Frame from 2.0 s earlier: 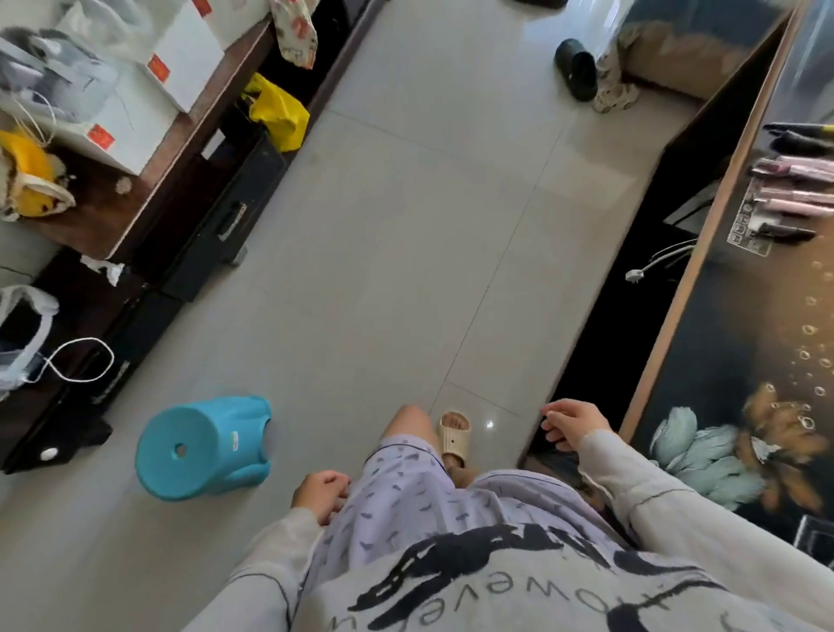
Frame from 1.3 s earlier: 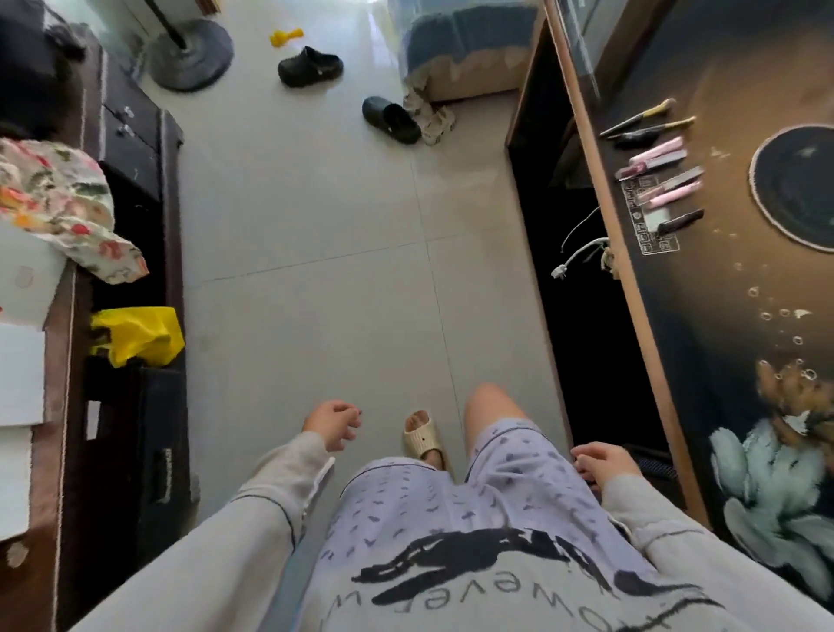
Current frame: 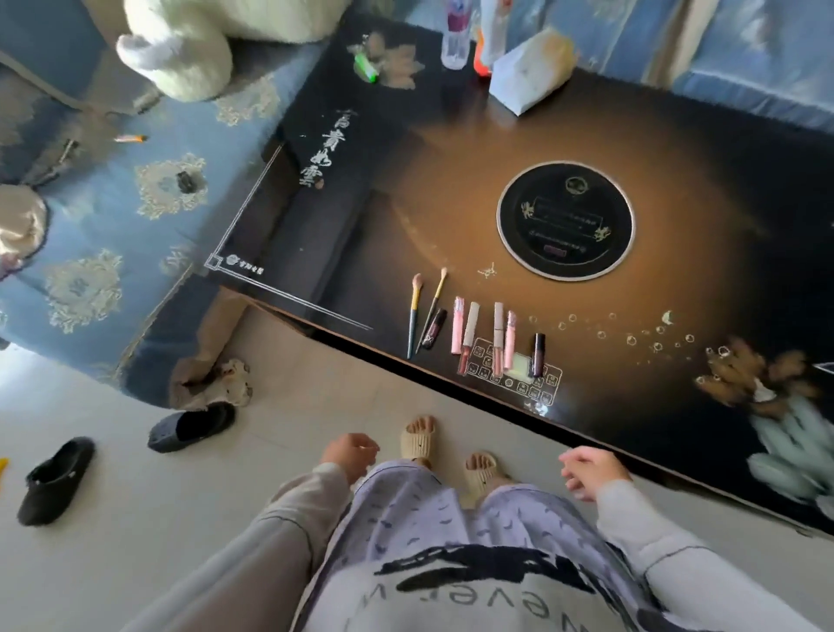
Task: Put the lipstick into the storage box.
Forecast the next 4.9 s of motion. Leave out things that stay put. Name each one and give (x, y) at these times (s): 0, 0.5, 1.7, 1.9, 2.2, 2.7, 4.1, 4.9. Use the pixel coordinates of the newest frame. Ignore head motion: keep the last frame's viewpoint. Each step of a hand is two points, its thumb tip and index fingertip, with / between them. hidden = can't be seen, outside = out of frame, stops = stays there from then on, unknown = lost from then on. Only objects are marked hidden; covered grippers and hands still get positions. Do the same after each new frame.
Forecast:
silver-capped lip gloss tube: (468, 337) (468, 337) (458, 343) (419, 369) (365, 428) (406, 396) (778, 594) outside
silver-capped lip gloss tube: (498, 339) (498, 339) (507, 353) (541, 401) (572, 449) (560, 577) outside outside
left hand: (367, 450)/(375, 453) (442, 337)/(442, 325) (466, 340)/(461, 346) (426, 367)/(424, 370) (372, 423)/(368, 422) (414, 393)/(407, 396) (795, 607)/(770, 582) outside
right hand: (567, 465)/(558, 466) (512, 356)/(508, 354) (497, 349)/(505, 353) (531, 396)/(534, 397) (567, 451)/(571, 450) (553, 570)/(558, 573) outside outside

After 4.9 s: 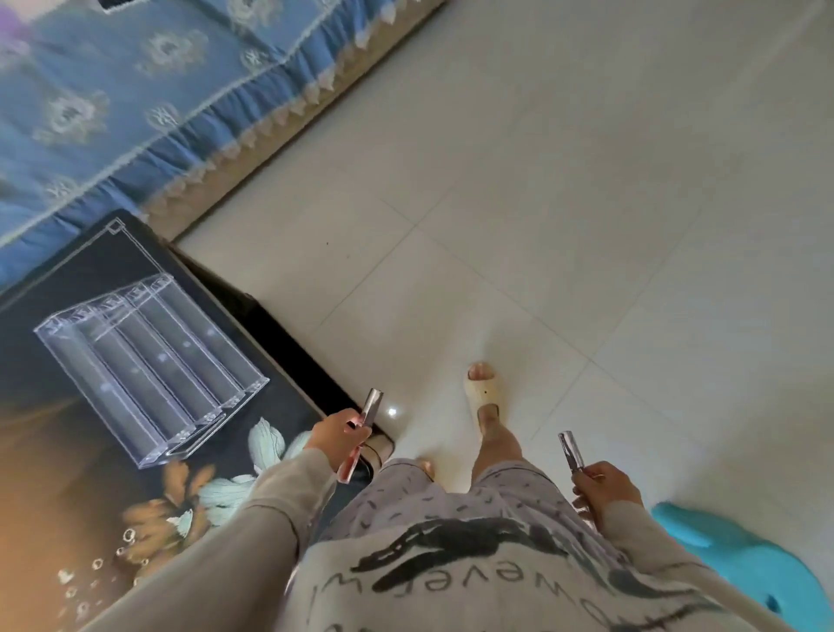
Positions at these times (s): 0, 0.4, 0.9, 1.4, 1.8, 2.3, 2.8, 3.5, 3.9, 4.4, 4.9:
silver-capped lip gloss tube: (360, 435) (372, 441) (341, 402) (248, 382) (276, 370) (248, 349) (69, 440) (81, 428) (88, 423) stops
silver-capped lip gloss tube: (580, 477) (541, 299) (447, 233) (322, 208) (220, 204) (167, 226) (34, 336) (49, 359) (55, 354) stops
left hand: (365, 428)/(361, 426) (373, 433)/(377, 437) (332, 389)/(336, 395) (229, 367)/(232, 377) (265, 365)/(262, 358) (233, 345)/(228, 342) (55, 419)/(47, 430) (75, 405)/(71, 418) (79, 400)/(74, 417) (80, 403)/(68, 416) (88, 401)/(70, 423)
right hand: (575, 481)/(576, 482) (536, 295)/(536, 294) (436, 224)/(436, 227) (308, 206)/(307, 200) (203, 199)/(191, 190) (149, 215)/(144, 211) (5, 317)/outside (10, 340)/(6, 349) (14, 334)/(18, 351) (20, 339)/(20, 351) (27, 337)/(18, 354)

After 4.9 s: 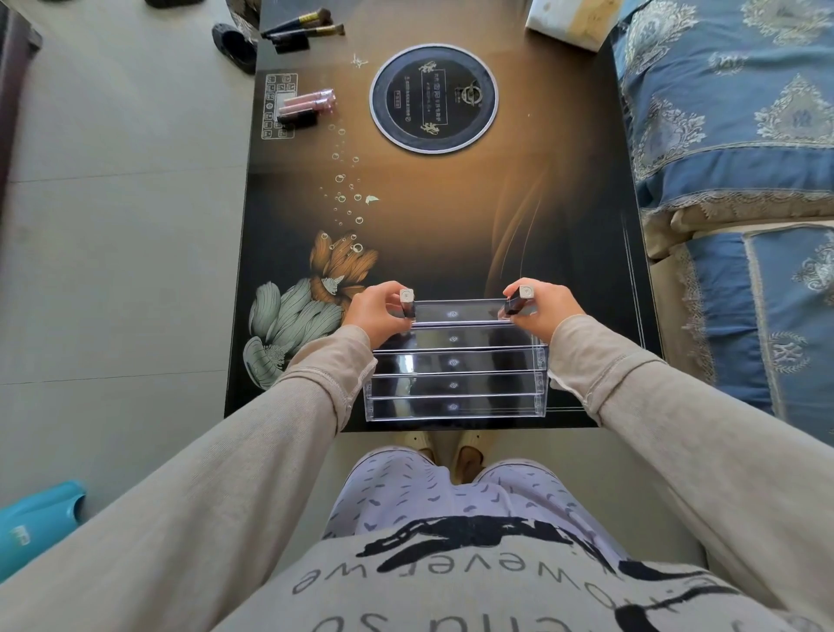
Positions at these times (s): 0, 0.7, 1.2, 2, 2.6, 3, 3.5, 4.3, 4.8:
left hand: (411, 323)/(410, 298) (351, 464)/(359, 463) (358, 571)/(366, 564) outside outside outside outside outside (51, 103)/(47, 98)
right hand: (508, 315)/(506, 295) (540, 463)/(535, 458) (528, 442)/(521, 446) (366, 503)/(363, 509) (252, 499)/(244, 507) (128, 443)/(133, 445) (118, 376)/(121, 377) (121, 222)/(115, 216) (170, 182)/(169, 180)

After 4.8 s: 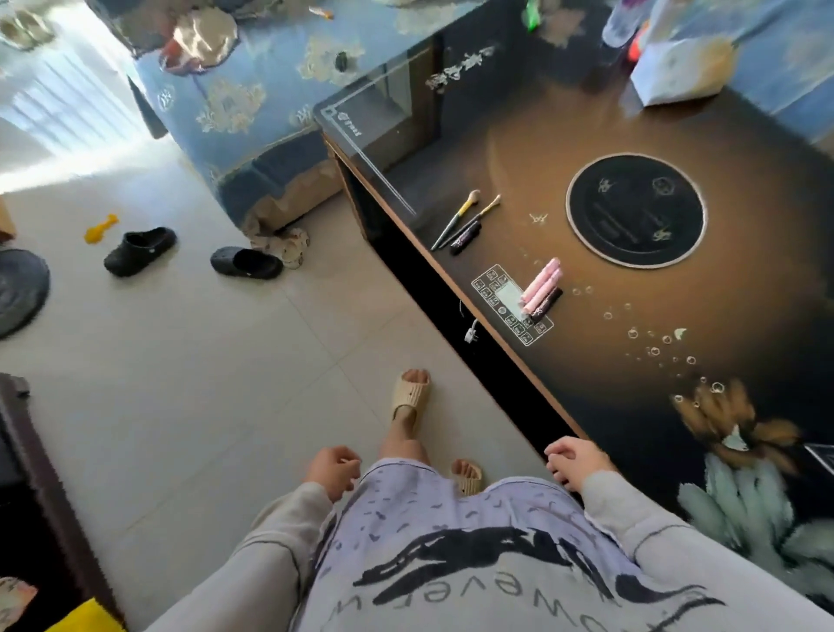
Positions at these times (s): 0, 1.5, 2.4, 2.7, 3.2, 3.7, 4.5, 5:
pink lipstick tube: (540, 280) (542, 274) (424, 324) (400, 319) (441, 316) (526, 438) outside outside
pink lipstick tube: (543, 291) (540, 301) (558, 373) (546, 460) (431, 552) outside outside outside
left hand: (350, 468)/(358, 468) (544, 266)/(531, 267) (433, 322)/(429, 319) (407, 319)/(405, 315) (446, 319)/(445, 315) (534, 446)/(534, 438) outside outside
right hand: (556, 460)/(543, 457) (555, 272)/(558, 288) (580, 365)/(575, 362) (565, 441)/(561, 440) (454, 541)/(447, 540) outside outside outside

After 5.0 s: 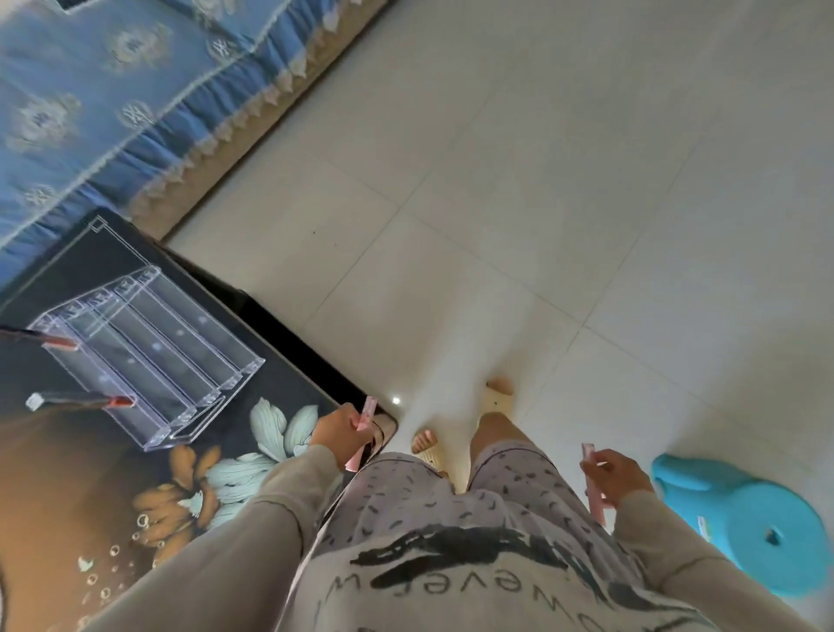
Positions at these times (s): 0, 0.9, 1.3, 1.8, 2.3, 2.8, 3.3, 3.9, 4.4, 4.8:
pink lipstick tube: (361, 433) (356, 362) (241, 320) (218, 330) (262, 287) (118, 360) (111, 377) stops
pink lipstick tube: (593, 483) (474, 211) (359, 177) (230, 173) (152, 190) (69, 282) (53, 320) (58, 322) stops
left hand: (364, 426)/(359, 428) (354, 361)/(354, 362) (242, 319)/(236, 317) (212, 337)/(212, 332) (267, 296)/(262, 283) (130, 355)/(115, 356) (107, 372)/(115, 376) (110, 373)/(120, 380) (109, 377)/(119, 386) (119, 373)/(119, 382)
right hand: (579, 464)/(584, 467) (456, 203)/(457, 207) (338, 177)/(353, 177) (205, 181)/(217, 181) (141, 200)/(144, 199) (51, 278)/(42, 272) (32, 319)/(34, 324) (46, 317)/(45, 322) (49, 317)/(48, 324) (53, 317)/(48, 324)

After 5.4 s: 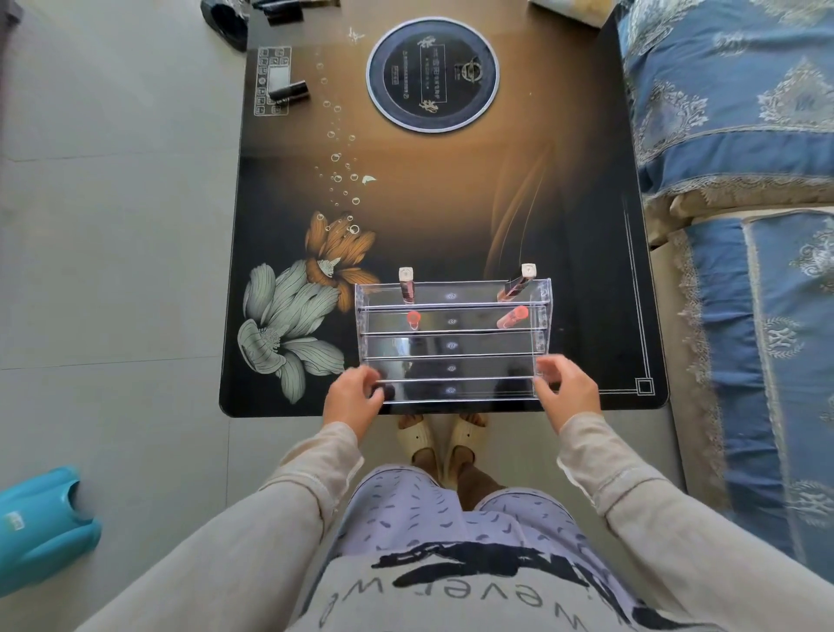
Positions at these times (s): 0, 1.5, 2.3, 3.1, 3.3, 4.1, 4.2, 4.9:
left hand: (376, 387)/(375, 378) outside outside outside outside outside outside outside
right hand: (534, 377)/(535, 364) (386, 503)/(377, 526) (274, 509)/(262, 522) (119, 374)/(124, 376) (114, 362)/(122, 365) (130, 181)/(128, 182) (137, 159)/(130, 158) (137, 123)/(131, 124)

